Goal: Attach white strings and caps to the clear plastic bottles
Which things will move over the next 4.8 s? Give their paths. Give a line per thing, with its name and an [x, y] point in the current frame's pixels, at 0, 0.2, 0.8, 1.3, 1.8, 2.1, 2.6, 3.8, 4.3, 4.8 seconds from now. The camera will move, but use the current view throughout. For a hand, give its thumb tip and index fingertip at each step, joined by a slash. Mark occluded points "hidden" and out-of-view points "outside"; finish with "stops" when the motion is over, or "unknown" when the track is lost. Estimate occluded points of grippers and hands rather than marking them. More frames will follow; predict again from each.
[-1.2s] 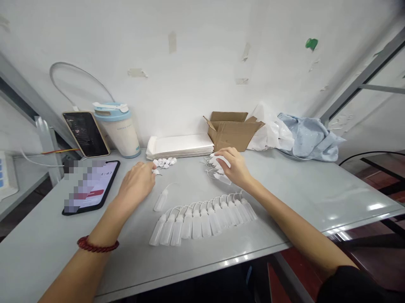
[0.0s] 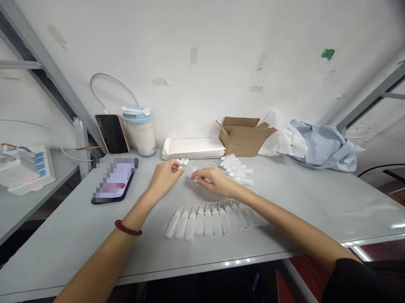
clear plastic bottle with string: [198, 176] [215, 174] [212, 180] [214, 181] [213, 181] [213, 180] [213, 179] [216, 181] [216, 179] [218, 184]
small white cap: [182, 167] [197, 174] [204, 174] [206, 176] [207, 179] [206, 178] [207, 179] [209, 181] [209, 179] [212, 184]
left hand: [183, 169]/[182, 169] [195, 169]/[195, 172] [205, 174]/[205, 174] [210, 177]/[208, 175] [211, 178]/[209, 185] [210, 179]/[208, 178] [211, 176]/[208, 188] [210, 183]/[208, 192] [212, 177]/[209, 193] [213, 186]/[212, 194]
right hand: [196, 182]/[191, 184] [211, 179]/[207, 181] [216, 185]/[210, 188] [216, 178]/[216, 178] [212, 180]/[213, 174] [212, 176]/[215, 183] [213, 175]/[213, 182] [215, 172]/[223, 183] [213, 180]/[211, 181] [215, 177]/[228, 188]

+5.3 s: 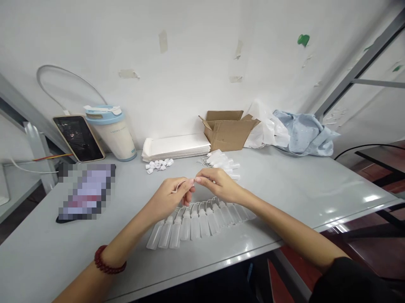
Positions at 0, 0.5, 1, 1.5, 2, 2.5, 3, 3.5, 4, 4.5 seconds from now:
clear plastic bottle with string: [199, 181] [201, 182] [219, 158] [220, 158] [219, 160] hidden hidden hidden hidden hidden
small white cap: [192, 181] [194, 182] [211, 157] [212, 160] hidden hidden hidden hidden hidden hidden
clear plastic bottle with string: [250, 213] [250, 213] [250, 213] [250, 213] [250, 213] [254, 210] [255, 192] [203, 177] [204, 181] [205, 183]
small white cap: hidden hidden hidden hidden [169, 171] [173, 177] [180, 177] [191, 178] [193, 180] [195, 182]
left hand: [195, 180]/[193, 196] [193, 184]/[189, 191] [161, 173]/[168, 168] [164, 175]/[170, 172] [165, 175]/[171, 174] [178, 176]/[176, 179] [185, 177]/[180, 177] [195, 179]/[193, 178] [197, 179]/[196, 182] [198, 184]/[199, 180]
right hand: [194, 177]/[197, 187] [198, 168]/[212, 182] [214, 157]/[215, 159] [216, 162]/[219, 159] [227, 168]/[236, 174] [246, 201]/[265, 209] [249, 194]/[255, 198] [201, 182]/[204, 177] [203, 186]/[203, 180] [202, 189]/[200, 183]

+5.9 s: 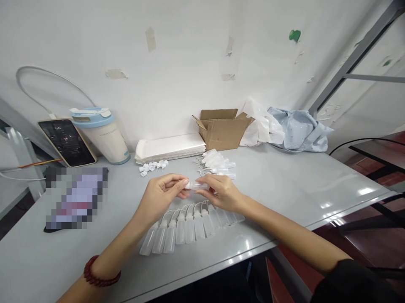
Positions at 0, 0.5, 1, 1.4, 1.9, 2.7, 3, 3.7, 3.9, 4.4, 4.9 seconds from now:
clear plastic bottle with string: [198, 185] [199, 185] [199, 185] [200, 184] [201, 186] [200, 185] [201, 184] [200, 185] [200, 186] [211, 170] [217, 168]
small white cap: [187, 185] [189, 186] [189, 184] [190, 184] [190, 186] [191, 185] [192, 185] [191, 186] [191, 186] [202, 170] [208, 167]
left hand: [190, 181]/[190, 182] [194, 187]/[193, 183] [191, 186]/[187, 179] [193, 182]/[192, 195] [194, 188]/[193, 198] [196, 188]/[194, 194] [195, 189]/[193, 190] [193, 185]/[189, 201] [193, 187]/[189, 202] [170, 177]/[171, 176] [164, 174]/[169, 167]
right hand: [196, 192]/[196, 184] [196, 191]/[196, 183] [197, 192]/[197, 184] [198, 188]/[197, 182] [196, 188]/[196, 188] [200, 185]/[196, 187] [199, 183]/[196, 187] [199, 187]/[195, 187] [198, 184]/[198, 192] [206, 172]/[208, 175] [218, 170]/[216, 166]

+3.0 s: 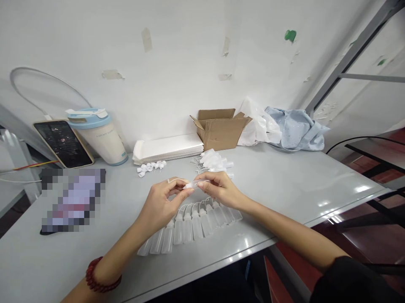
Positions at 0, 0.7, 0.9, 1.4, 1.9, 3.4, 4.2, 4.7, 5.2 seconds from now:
clear plastic bottle with string: [199, 184] [198, 185] [198, 186] [209, 170] [215, 168] [216, 172] hidden hidden hidden
small white cap: [189, 185] [188, 186] [188, 186] [200, 170] [206, 166] hidden hidden hidden hidden
clear plastic bottle with string: [236, 214] [236, 214] [236, 214] [236, 214] [236, 214] [239, 192] [200, 183] [197, 183] [200, 186]
small white cap: hidden hidden hidden hidden hidden [165, 175] [187, 184] [184, 180] [190, 185]
left hand: [193, 189]/[190, 190] [191, 185]/[187, 201] [191, 187]/[187, 202] [168, 177]/[169, 176] [162, 175]/[167, 167] [165, 177]/[171, 175] [191, 185]/[190, 183] [187, 181]/[188, 178] [191, 184]/[191, 184]
right hand: [197, 183]/[193, 187] [196, 187]/[192, 187] [196, 184]/[195, 192] [204, 172]/[206, 175] [216, 170]/[214, 166] [232, 190]/[242, 191] [200, 192]/[202, 187] [200, 190]/[201, 185] [197, 191]/[198, 185]

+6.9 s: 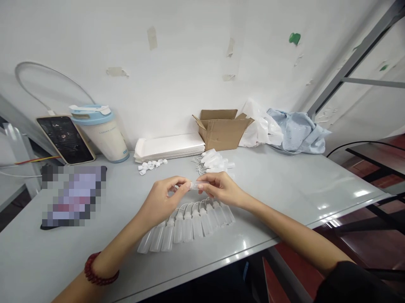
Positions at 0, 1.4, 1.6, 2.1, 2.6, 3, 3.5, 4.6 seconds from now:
clear plastic bottle with string: [199, 185] [200, 183] [200, 185] [200, 186] [216, 169] [216, 173] hidden hidden
small white cap: [190, 185] [190, 184] [191, 186] [191, 186] [208, 167] [208, 171] hidden hidden
clear plastic bottle with string: hidden hidden hidden hidden [215, 180] [215, 180] [207, 190] [223, 164]
left hand: [191, 183]/[193, 190] [192, 182]/[188, 198] [196, 185]/[191, 198] [194, 185]/[192, 192] [167, 170]/[168, 164] stops
right hand: [197, 186]/[195, 189] [200, 188]/[196, 182] [202, 186]/[196, 183] [198, 189]/[195, 185] [211, 165]/[211, 165] [218, 167]/[219, 166] [217, 190]/[230, 192] [222, 167]/[221, 162]

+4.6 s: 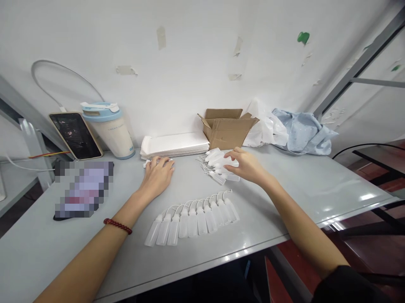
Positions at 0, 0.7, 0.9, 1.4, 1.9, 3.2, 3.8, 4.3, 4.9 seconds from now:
clear plastic bottle with string: [232, 210] [236, 209] [238, 204] [212, 181] [207, 184] stops
small white cap: hidden hidden hidden [195, 177] [197, 180] [198, 182] [199, 185] [196, 182] [196, 182]
left hand: [172, 168]/[175, 163] [173, 169]/[178, 169] [175, 169]/[179, 167] [197, 177]/[196, 177] [198, 181]/[199, 179] [201, 185]/[203, 184] [203, 187]/[204, 187] [202, 181]/[194, 196] [201, 184]/[199, 186]
right hand: [227, 166]/[226, 161] [232, 210]/[247, 210] [234, 206]/[248, 205] [204, 188]/[206, 185] [202, 188]/[205, 189] [205, 177]/[204, 178] [205, 177]/[205, 180] [203, 184]/[202, 180] [206, 178]/[212, 188]

